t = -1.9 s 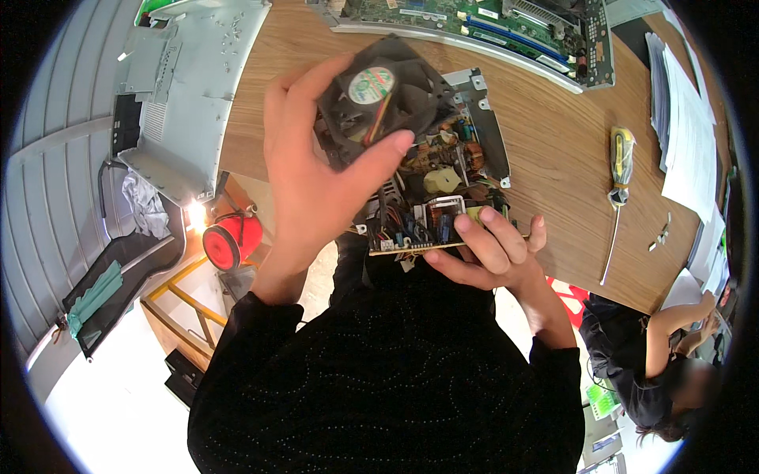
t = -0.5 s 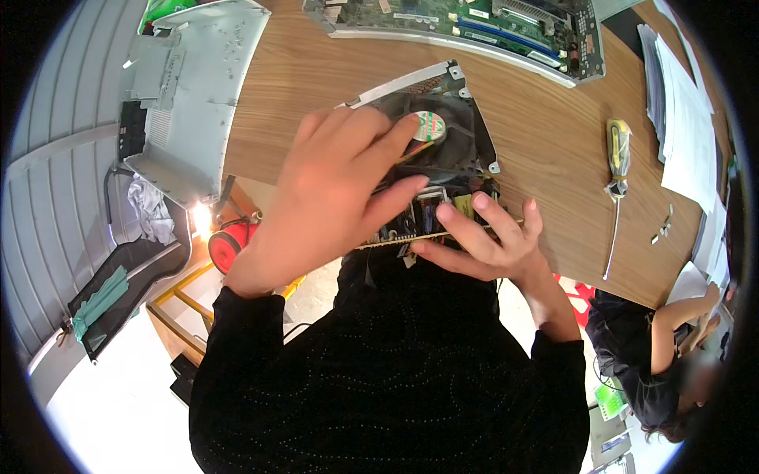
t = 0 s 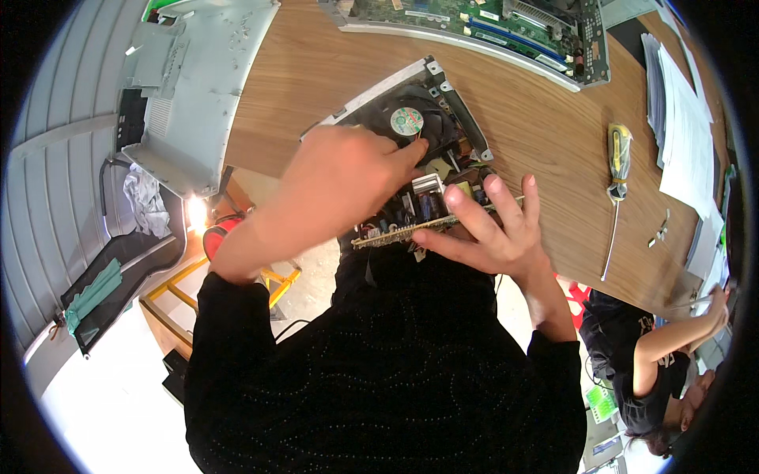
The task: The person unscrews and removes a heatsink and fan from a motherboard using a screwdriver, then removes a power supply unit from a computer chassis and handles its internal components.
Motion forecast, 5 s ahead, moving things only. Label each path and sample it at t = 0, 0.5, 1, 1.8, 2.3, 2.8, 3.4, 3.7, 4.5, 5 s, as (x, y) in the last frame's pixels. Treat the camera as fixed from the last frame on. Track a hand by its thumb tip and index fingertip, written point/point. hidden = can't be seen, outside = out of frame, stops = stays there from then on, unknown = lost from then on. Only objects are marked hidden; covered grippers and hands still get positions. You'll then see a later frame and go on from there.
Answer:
black square cooling fan: (406, 126) (409, 125) (421, 124) (421, 139) (259, 114) (224, 131) (268, 109) (264, 107) (393, 126) (378, 100)
open power supply unit with circuit boards and wires: (422, 166) (424, 167) (422, 163) (428, 163) (411, 157) (405, 150) (413, 147) (409, 150) (420, 155) (415, 152)
left hand: (400, 174)/(415, 152) (398, 175)/(410, 155) (397, 192)/(410, 165) (395, 167)/(419, 125) (267, 194)/(246, 123) (280, 157)/(248, 120) (291, 146)/(270, 112) (283, 134)/(281, 119) (378, 151)/(371, 112) (382, 131)/(361, 111)
right hand: (423, 239)/(408, 227) (446, 212)/(426, 209) (461, 206)/(440, 197) (466, 201)/(468, 196) (463, 204)/(459, 188) (473, 195)/(459, 155) (474, 190)/(470, 157) (478, 194)/(472, 160) (467, 194)/(460, 175) (462, 197)/(455, 176)

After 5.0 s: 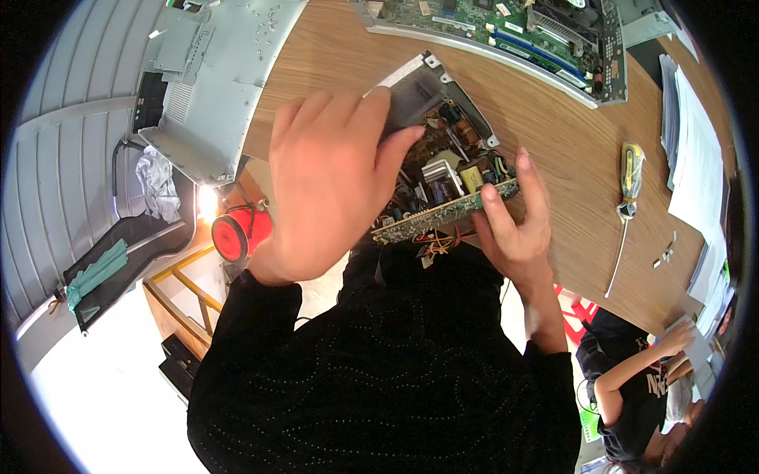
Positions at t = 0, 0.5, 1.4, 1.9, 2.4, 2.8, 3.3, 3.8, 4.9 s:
black square cooling fan: (403, 102) (413, 89) (409, 85) (404, 83) (385, 79) (377, 102) hidden hidden hidden
open power supply unit with circuit boards and wires: (434, 156) (433, 155) (427, 153) (422, 149) (424, 148) (444, 168) (395, 122) (435, 161) (434, 137)
left hand: (405, 133)/(386, 112) (409, 108)/(398, 67) (410, 97)/(380, 79) (413, 95)/(396, 68) (398, 92)/(384, 77) (404, 109)/(387, 87) (379, 101)/(386, 85) (408, 129)/(407, 116) (399, 155)/(385, 46)
right hand: (476, 204)/(472, 183) (473, 206)/(468, 181) (474, 200)/(477, 171) (481, 202)/(521, 148) (492, 218)/(517, 187) (513, 250)/(539, 226) (510, 181)/(508, 74) (480, 203)/(508, 108) (465, 143)/(496, 107)

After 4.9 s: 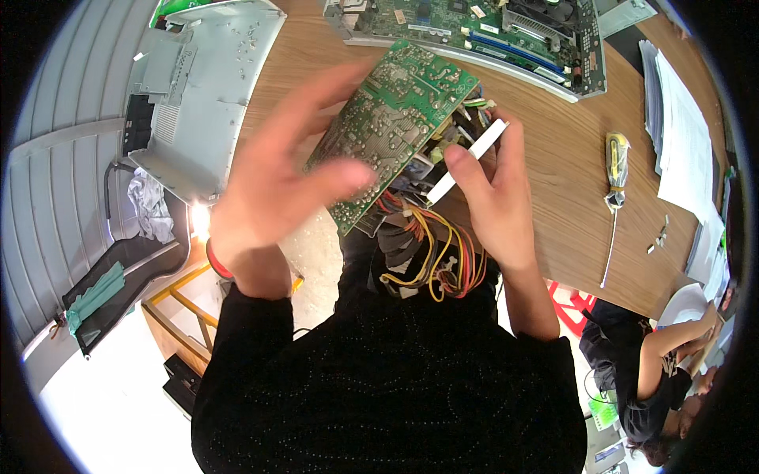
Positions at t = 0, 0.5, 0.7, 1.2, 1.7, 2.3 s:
open power supply unit with circuit boards and wires: (415, 145) (429, 142) (430, 135) (439, 161) (411, 154) (421, 156)
left hand: (379, 167)/(361, 59) (403, 183)/(393, 64) (402, 184)/(401, 69) (411, 223)/(442, 167) (388, 68)/(399, 28) (417, 96)/(432, 88)
right hand: (445, 149)/(476, 110) (453, 161)/(486, 117) (449, 167)/(495, 118) (436, 196)/(508, 138) (436, 173)/(475, 121) (453, 186)/(500, 124)

